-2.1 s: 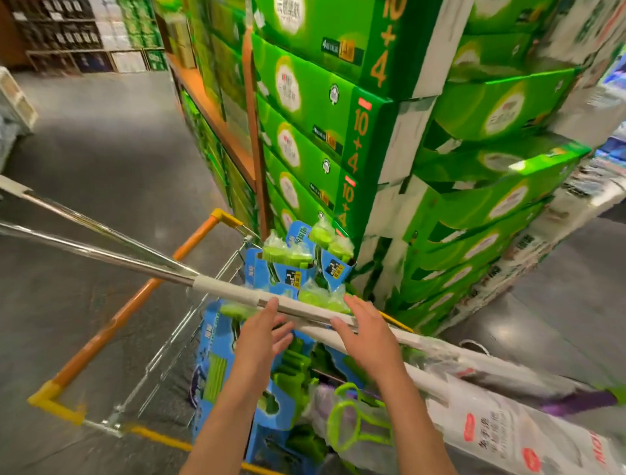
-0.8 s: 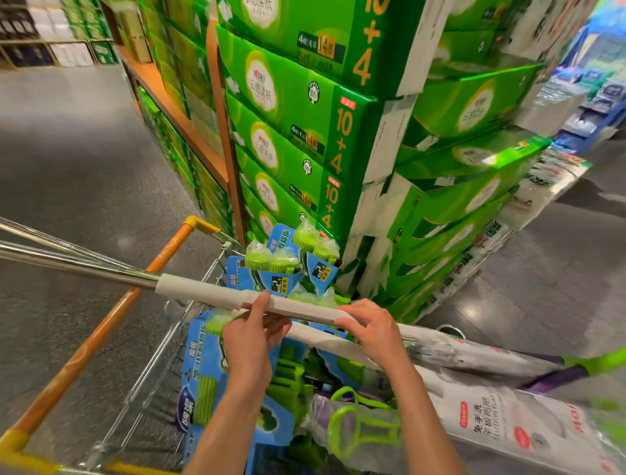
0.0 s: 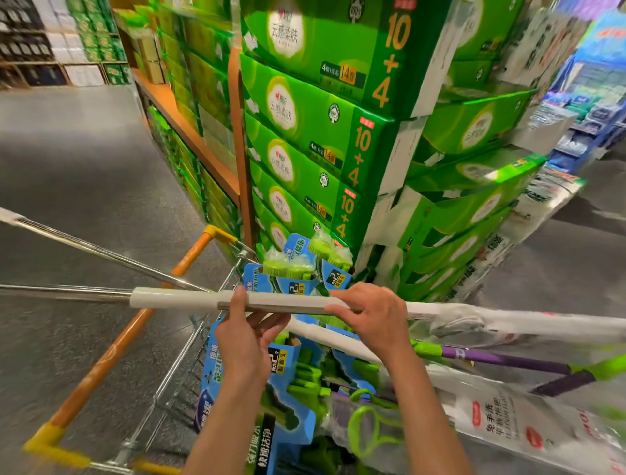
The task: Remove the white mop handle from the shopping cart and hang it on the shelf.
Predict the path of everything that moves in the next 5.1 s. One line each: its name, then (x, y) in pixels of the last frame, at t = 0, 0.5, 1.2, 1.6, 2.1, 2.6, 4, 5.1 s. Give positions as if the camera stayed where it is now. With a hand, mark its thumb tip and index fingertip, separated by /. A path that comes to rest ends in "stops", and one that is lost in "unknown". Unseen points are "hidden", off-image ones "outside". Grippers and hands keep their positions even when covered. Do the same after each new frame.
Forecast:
white flat mop with steel handle: (254, 301) (299, 297) outside outside hidden hidden hidden hidden
left hand: (245, 287)/(258, 295) (313, 285)/(321, 297) outside/(506, 461) outside unknown
right hand: (327, 299)/(327, 294) (414, 326)/(404, 310) outside outside unknown

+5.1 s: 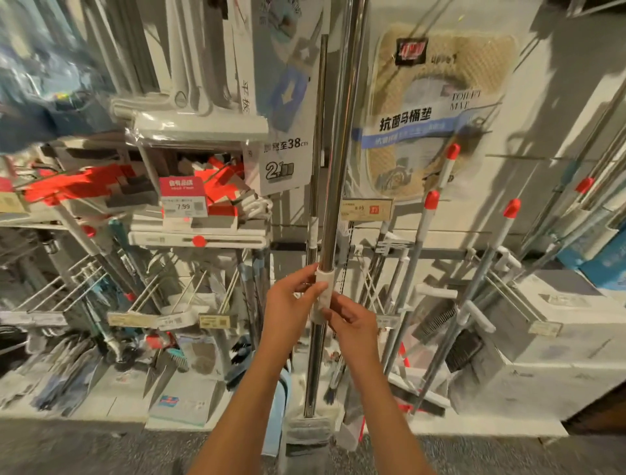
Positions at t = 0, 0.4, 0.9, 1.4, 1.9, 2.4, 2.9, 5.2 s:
white flat mop with steel handle: (324, 292) (327, 265) (321, 243) (321, 227) (319, 237) (316, 250) (316, 254) (317, 257)
left hand: (323, 282)/(320, 263) (328, 260)/(332, 245) (320, 236)/(327, 228) (320, 223)/(318, 215) (317, 230)/(315, 222) (315, 243)/(315, 243) (315, 229)/(319, 223) (305, 284)/(292, 268)
right hand: (323, 310)/(325, 286) (332, 278)/(332, 262) (326, 255)/(325, 240) (325, 240)/(323, 232) (317, 244)/(318, 235) (317, 254)/(316, 250) (323, 257)/(316, 257) (319, 262)/(314, 252)

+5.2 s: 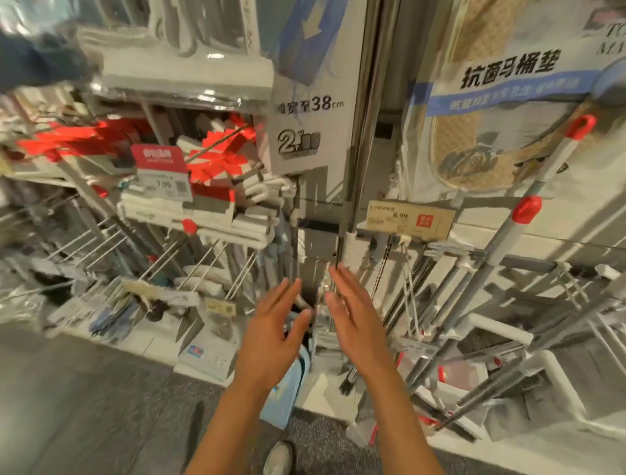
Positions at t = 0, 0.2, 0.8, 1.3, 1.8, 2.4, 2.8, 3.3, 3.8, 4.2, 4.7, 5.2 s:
left hand: (308, 306)/(299, 277) (280, 350)/(263, 310) outside unknown
right hand: (328, 286)/(329, 262) (296, 335)/(299, 297) outside unknown

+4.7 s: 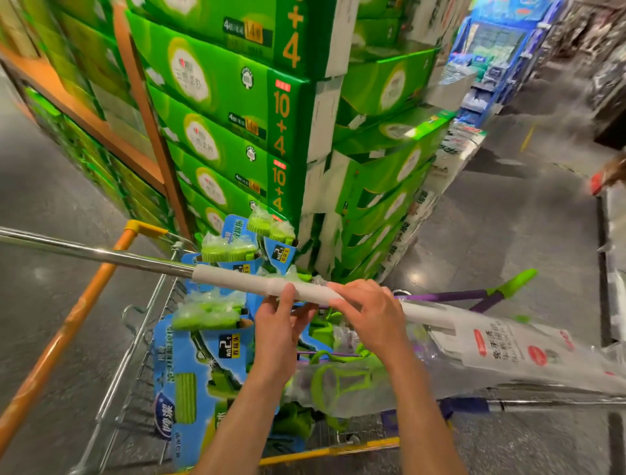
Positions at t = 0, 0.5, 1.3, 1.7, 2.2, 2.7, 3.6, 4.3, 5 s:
white flat mop with steel handle: (298, 291) (408, 305) outside outside outside hidden hidden hidden hidden
left hand: (289, 285)/(296, 281) (417, 304)/(422, 307) outside outside unknown
right hand: (330, 296)/(325, 283) (486, 346)/(470, 315) outside outside outside unknown

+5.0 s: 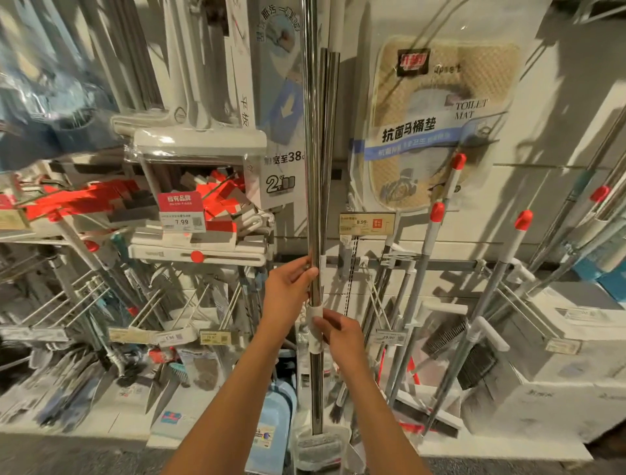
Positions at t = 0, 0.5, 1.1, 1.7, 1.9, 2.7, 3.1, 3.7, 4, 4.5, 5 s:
white flat mop with steel handle: (315, 325) (313, 300) (318, 286) (322, 286) (321, 290) (319, 291) (322, 293) (322, 291) (320, 301) stops
left hand: (314, 270)/(317, 260) (317, 248)/(325, 240) (323, 240)/(324, 235) (323, 247)/(325, 238) (327, 248)/(326, 241) (322, 253)/(322, 250) (326, 254)/(325, 253) (321, 256)/(323, 251) (318, 258)/(317, 253) (285, 317)/(267, 294) (145, 389)/(101, 344)
right hand: (314, 317)/(313, 308) (314, 292)/(312, 286) (322, 284)/(317, 276) (320, 279)/(320, 278) (321, 286)/(321, 283) (322, 279)/(323, 269) (325, 283)/(326, 278) (322, 274)/(322, 272) (330, 269)/(332, 266) (297, 300)/(305, 281) (148, 366)/(159, 321)

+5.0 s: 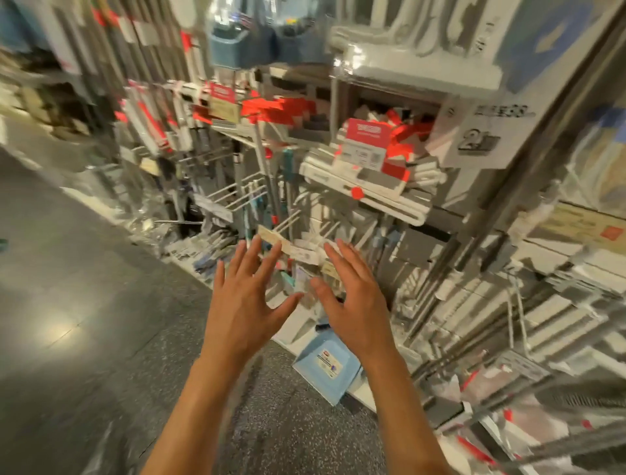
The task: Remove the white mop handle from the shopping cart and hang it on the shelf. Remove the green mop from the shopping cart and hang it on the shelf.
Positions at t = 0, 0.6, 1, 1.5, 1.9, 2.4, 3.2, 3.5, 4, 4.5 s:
left hand: (302, 291)/(278, 238) outside unknown
right hand: (314, 274)/(324, 240) outside unknown

